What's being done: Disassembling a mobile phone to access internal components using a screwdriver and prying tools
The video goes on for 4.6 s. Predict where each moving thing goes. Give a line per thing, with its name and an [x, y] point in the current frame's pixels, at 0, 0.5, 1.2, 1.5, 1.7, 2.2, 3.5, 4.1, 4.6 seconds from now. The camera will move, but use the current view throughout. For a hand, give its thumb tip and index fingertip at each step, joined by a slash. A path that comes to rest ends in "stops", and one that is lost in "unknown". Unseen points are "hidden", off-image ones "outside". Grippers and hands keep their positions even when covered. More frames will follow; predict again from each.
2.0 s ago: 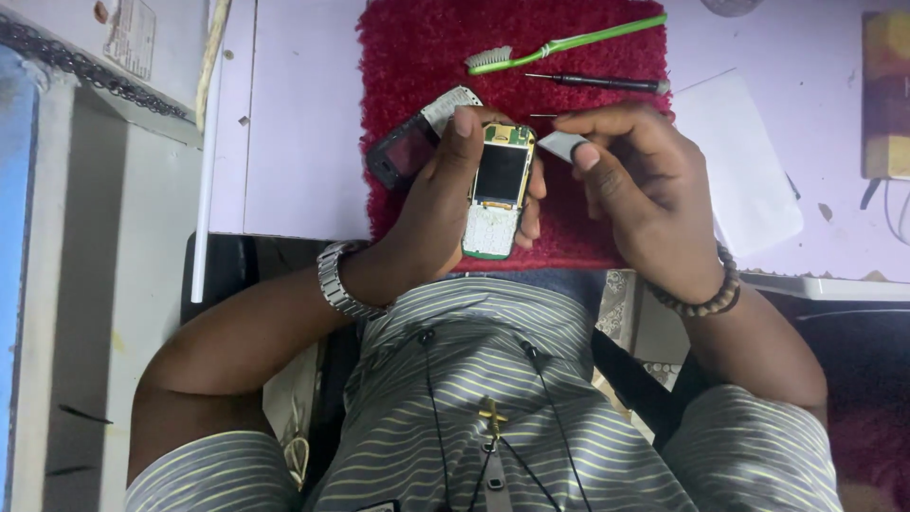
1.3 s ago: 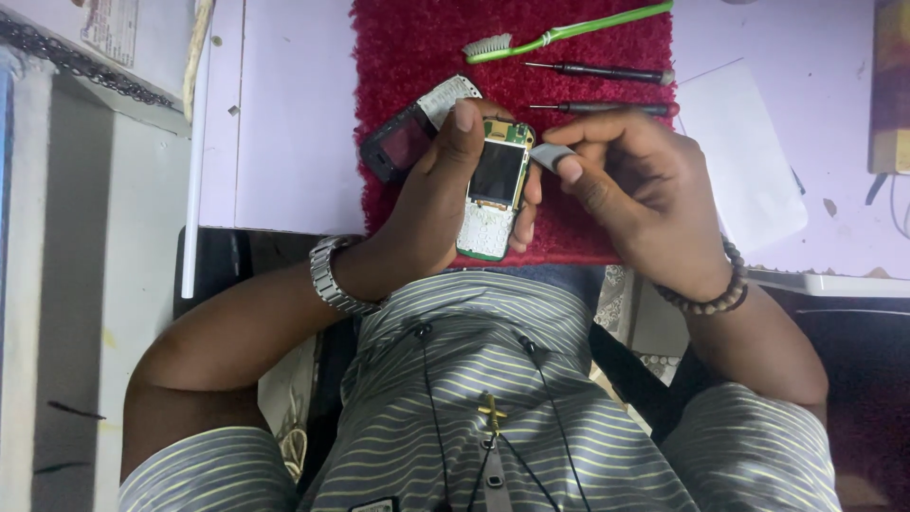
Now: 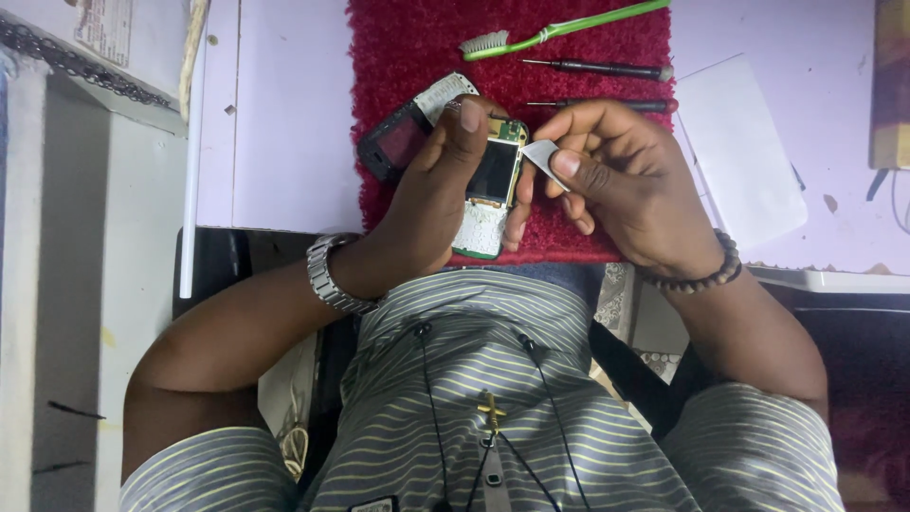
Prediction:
green phone circuit board with screen: [489, 189] [491, 187] [528, 186] [532, 199] [532, 201] stops
flat metal prying blade: [546, 161] [546, 154] [569, 149] [565, 162] [565, 165] [571, 166] [556, 177] stops
left hand: [474, 102]/[529, 194] [468, 103]/[532, 189] [544, 235]/[550, 149] [552, 242]/[550, 161] [553, 246]/[550, 166] [554, 243]/[549, 173] [550, 250]/[551, 177] [557, 253]/[547, 166] [557, 250]/[545, 165]
right hand: [553, 159]/[539, 141] [561, 158]/[552, 134] [593, 132]/[579, 121] [580, 157]/[591, 148] [577, 160]/[591, 146] [579, 157]/[595, 155] [575, 167]/[587, 168] stops

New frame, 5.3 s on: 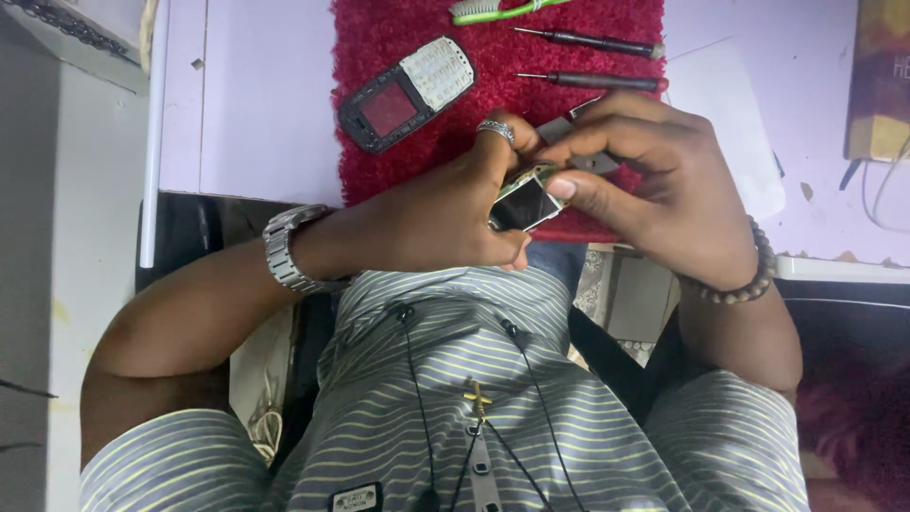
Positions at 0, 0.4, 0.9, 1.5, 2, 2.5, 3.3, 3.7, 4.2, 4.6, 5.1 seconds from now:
green phone circuit board with screen: [525, 201] [563, 54] [443, 76] [465, 91] [461, 98] [453, 99] [473, 110] [475, 109] [462, 103] [441, 84] [445, 90]
flat metal prying blade: hidden hidden [525, 149] [514, 167] [509, 168] [506, 166] [503, 170] [506, 182] [498, 167] [495, 179] [493, 193]
left hand: [530, 251]/[542, 164] [493, 148]/[493, 20] [409, 44]/[446, 18] [434, 76]/[458, 18] [408, 74]/[450, 17] [401, 56]/[466, 43] [428, 67]/[467, 16] [438, 70]/[471, 16] [418, 56]/[467, 47] [395, 46]/[452, 44] [383, 64]/[476, 63]
right hand: [551, 175]/[543, 156] [639, 104]/[633, 98] [536, 184]/[521, 171] [524, 186]/[539, 160] [517, 190]/[536, 173] [516, 180]/[527, 176] [514, 175]/[526, 171] [510, 172]/[521, 175] [510, 176]/[523, 168] [502, 170]/[498, 166] [498, 174]/[499, 178]

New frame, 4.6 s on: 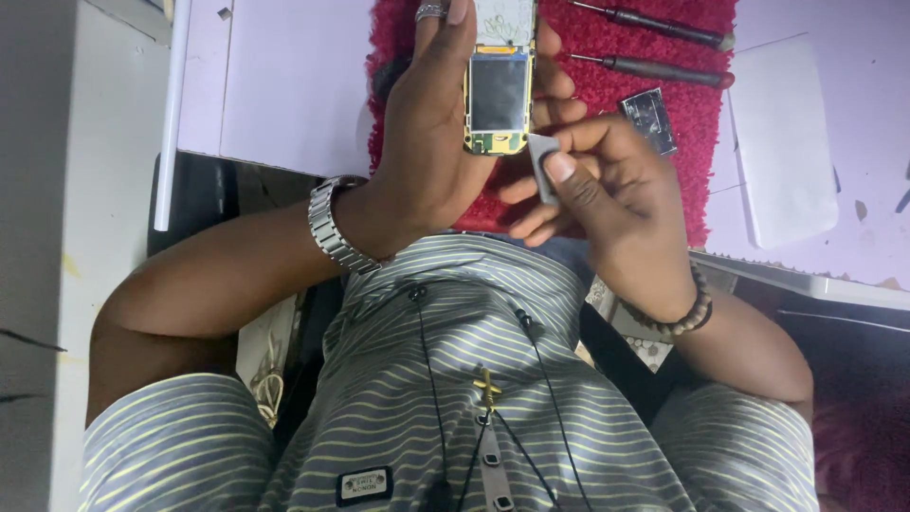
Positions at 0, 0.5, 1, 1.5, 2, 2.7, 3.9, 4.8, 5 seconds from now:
green phone circuit board with screen: [500, 57] [511, 65] [513, 69] [509, 67] [492, 62] [498, 62] [485, 62] [518, 91] [524, 93]
flat metal prying blade: [543, 168] [539, 183] [540, 168] [540, 181] [544, 155] [537, 178] [562, 141] [623, 97] [623, 97]
left hand: [457, 9]/[517, 12] [450, 29]/[547, 37] [483, 47]/[537, 40] [475, 43]/[541, 48] [510, 82]/[532, 54] [436, 24]/[568, 67] [424, 6]/[527, 8] [459, 41]/[572, 20] [463, 42]/[579, 13]
right hand: [554, 160]/[547, 154] [549, 163]/[547, 167] [544, 165]/[565, 169] [544, 164]/[561, 165] [539, 163]/[566, 171] [545, 160]/[553, 166] [565, 153]/[588, 152] [509, 178]/[543, 129] [516, 173]/[527, 150]

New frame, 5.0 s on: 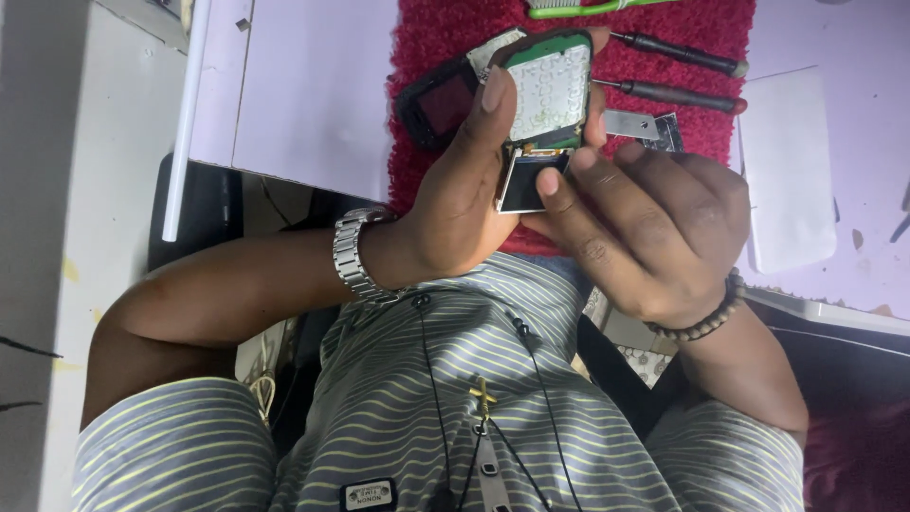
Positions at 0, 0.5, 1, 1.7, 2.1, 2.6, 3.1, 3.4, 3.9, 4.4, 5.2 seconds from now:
green phone circuit board with screen: [545, 125] [572, 158] [590, 182] [589, 186] [592, 189] [592, 189] [592, 193] [592, 193] [584, 179] [585, 186] [571, 145]
left hand: [490, 79]/[601, 48] [532, 101]/[593, 98] [553, 112]/[646, 188] [552, 116]/[643, 192] [563, 121]/[632, 209] [593, 140]/[633, 196] [594, 145]/[625, 216] [591, 142]/[628, 210] [549, 115]/[618, 195] [544, 119]/[646, 170] [580, 155]/[576, 117]
right hand: [530, 201]/[544, 181] [633, 217]/[620, 201] [688, 123]/[684, 141] [694, 130]/[688, 143] [691, 128]/[686, 146] [686, 125]/[684, 142] [665, 107]/[670, 137] [682, 110]/[678, 141] [625, 222]/[629, 214] [629, 249]/[642, 264] [663, 115]/[671, 84]

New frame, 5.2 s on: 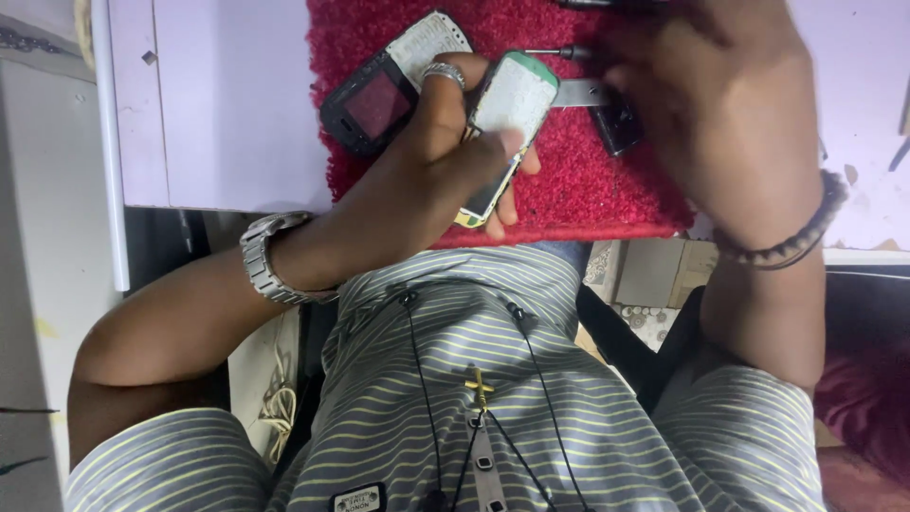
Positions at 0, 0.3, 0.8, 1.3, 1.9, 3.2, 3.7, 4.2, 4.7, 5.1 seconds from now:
green phone circuit board with screen: [503, 128] [515, 139] [508, 134] [506, 140] [509, 149] [507, 146] [511, 167] [566, 175] [622, 88] [523, 189]
black plastic phone back housing: hidden hidden hidden hidden hidden hidden [521, 91] [490, 117] [494, 106] [411, 64]
flat metal prying blade: [580, 94] [584, 101] [589, 112] [582, 112] [577, 127] [584, 139] [590, 149] [647, 134] [709, 49] hidden
left hand: [509, 139]/[508, 95] [502, 190]/[519, 106] [501, 174]/[523, 94] [498, 181]/[519, 98] [501, 194]/[533, 117] [524, 167]/[539, 100] [486, 131]/[510, 114] [463, 98]/[485, 49] [468, 97]/[493, 110] [420, 52]/[431, 6]
right hand: [607, 76]/[612, 41] [579, 102]/[587, 88] [623, 111]/[624, 131] [609, 117]/[615, 139] [598, 129]/[602, 149] [604, 126]/[596, 150] [618, 146]/[619, 165] [677, 121]/[672, 146] [738, 63]/[734, 76] [531, 242]/[557, 260]

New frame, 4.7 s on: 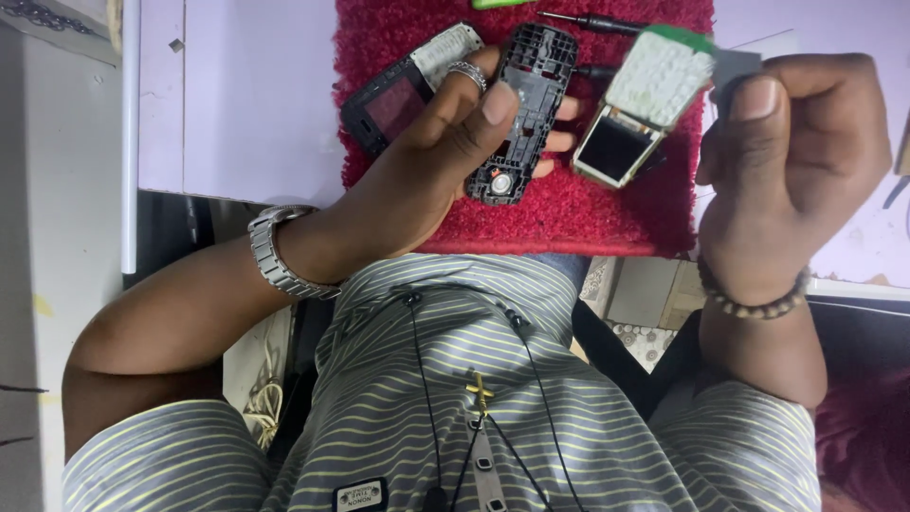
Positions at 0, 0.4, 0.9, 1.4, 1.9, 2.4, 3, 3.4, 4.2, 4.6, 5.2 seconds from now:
green phone circuit board with screen: [641, 107] [537, 199] [537, 199] [550, 205] [559, 200] [574, 123] [588, 153] [581, 153] [572, 153] [536, 160] [507, 132]
black plastic phone back housing: [523, 114] [447, 67] [393, 54] [347, 42] stops
flat metal prying blade: [734, 74] hidden hidden hidden [565, 282] [620, 207] [612, 190] [606, 177] stops
left hand: [499, 103]/[515, 118] [455, 56]/[465, 13] [369, 79]/[393, 55] [516, 226]/[511, 196] [517, 216]/[532, 190] [562, 168]/[571, 57] [580, 197]/[581, 127] [579, 167]/[603, 127] [566, 152]/[606, 131] [552, 169]/[554, 101] [470, 68]/[548, 141]
right hand: [759, 89]/[752, 102] [543, 251]/[567, 270] [533, 262]/[531, 277] [531, 269]/[546, 301] [628, 270]/[636, 323] [647, 201]/[685, 223] [627, 154]/[687, 80] [609, 142]/[674, 86] [625, 131]/[658, 105] [685, 56]/[722, 41] [638, 13]/outside

